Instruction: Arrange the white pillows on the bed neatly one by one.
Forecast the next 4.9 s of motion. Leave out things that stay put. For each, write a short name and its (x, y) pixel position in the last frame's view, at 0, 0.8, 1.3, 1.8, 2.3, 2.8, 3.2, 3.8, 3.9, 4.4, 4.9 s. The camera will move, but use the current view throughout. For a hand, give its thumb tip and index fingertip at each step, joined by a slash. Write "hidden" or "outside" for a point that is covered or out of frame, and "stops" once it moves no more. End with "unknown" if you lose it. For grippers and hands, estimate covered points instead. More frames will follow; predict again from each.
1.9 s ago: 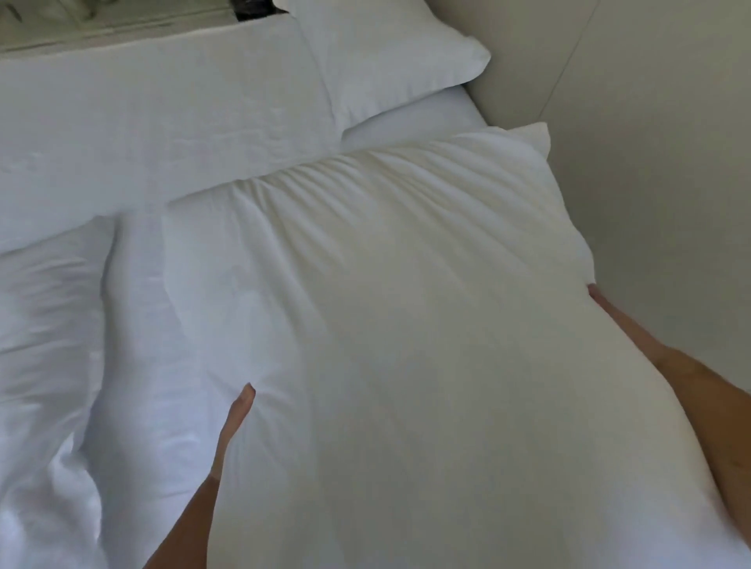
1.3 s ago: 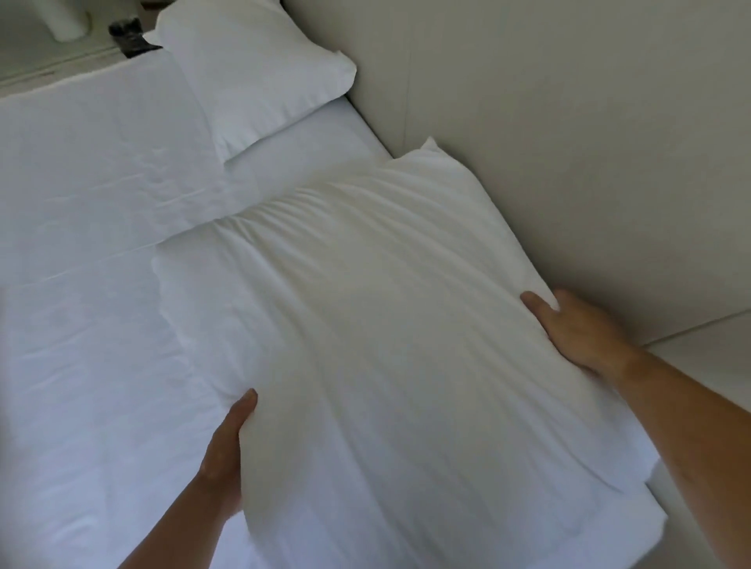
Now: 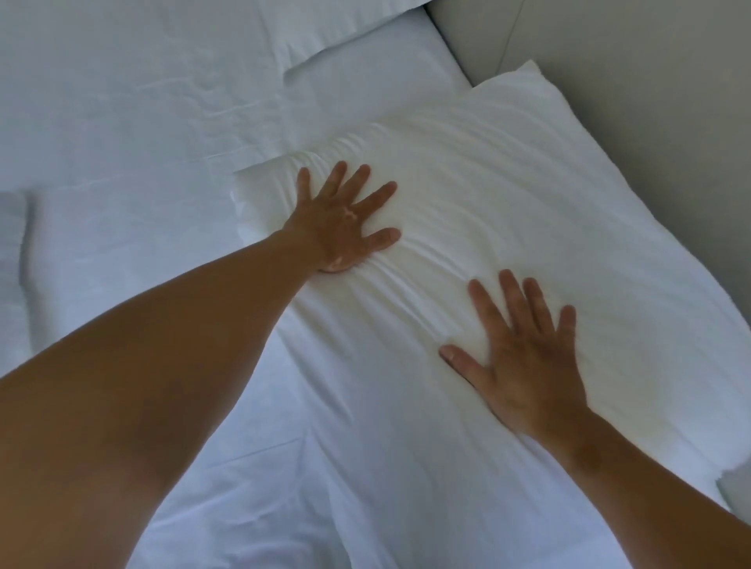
folded white duvet: (493, 323) (288, 260) stops
white pillow: (9, 287) outside outside outside outside (338, 357) (681, 298) (661, 269) (637, 266) (535, 201) (535, 201)
left hand: (396, 229)/(390, 181) outside outside outside outside unknown
right hand: (450, 345)/(479, 283) outside/(11, 455) outside outside outside (655, 219)/(567, 5) outside/(734, 153) (669, 177)/(682, 137) (652, 159)/(674, 119) outside (334, 67)/(357, 56)

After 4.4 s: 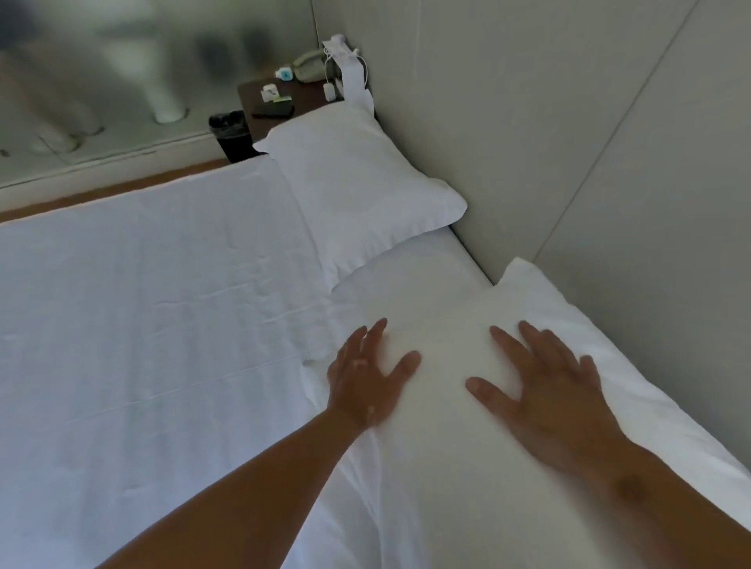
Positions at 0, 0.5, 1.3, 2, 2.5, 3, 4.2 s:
white pillow: (358, 188) (358, 188) (356, 211) (311, 238) (190, 324) outside outside
left hand: (412, 353)/(379, 319) (343, 289)/(323, 287) (339, 276)/(338, 283) unknown
right hand: (475, 373)/(497, 323) (389, 325)/(405, 304) (388, 281)/(400, 299) (271, 301)/(270, 310) (54, 416)/(85, 403) outside outside

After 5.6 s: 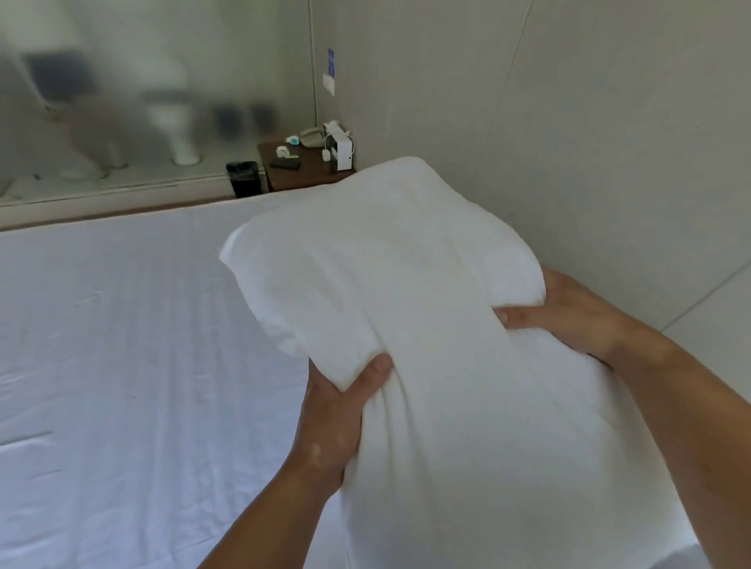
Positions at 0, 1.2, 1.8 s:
white pillow: (446, 352) (528, 336) (523, 351)
left hand: (390, 364)/(350, 326) (512, 329)/(479, 303) (520, 381)/(487, 341)
right hand: (487, 325)/(485, 278) (550, 339)/(550, 310) (566, 369)/(570, 338)

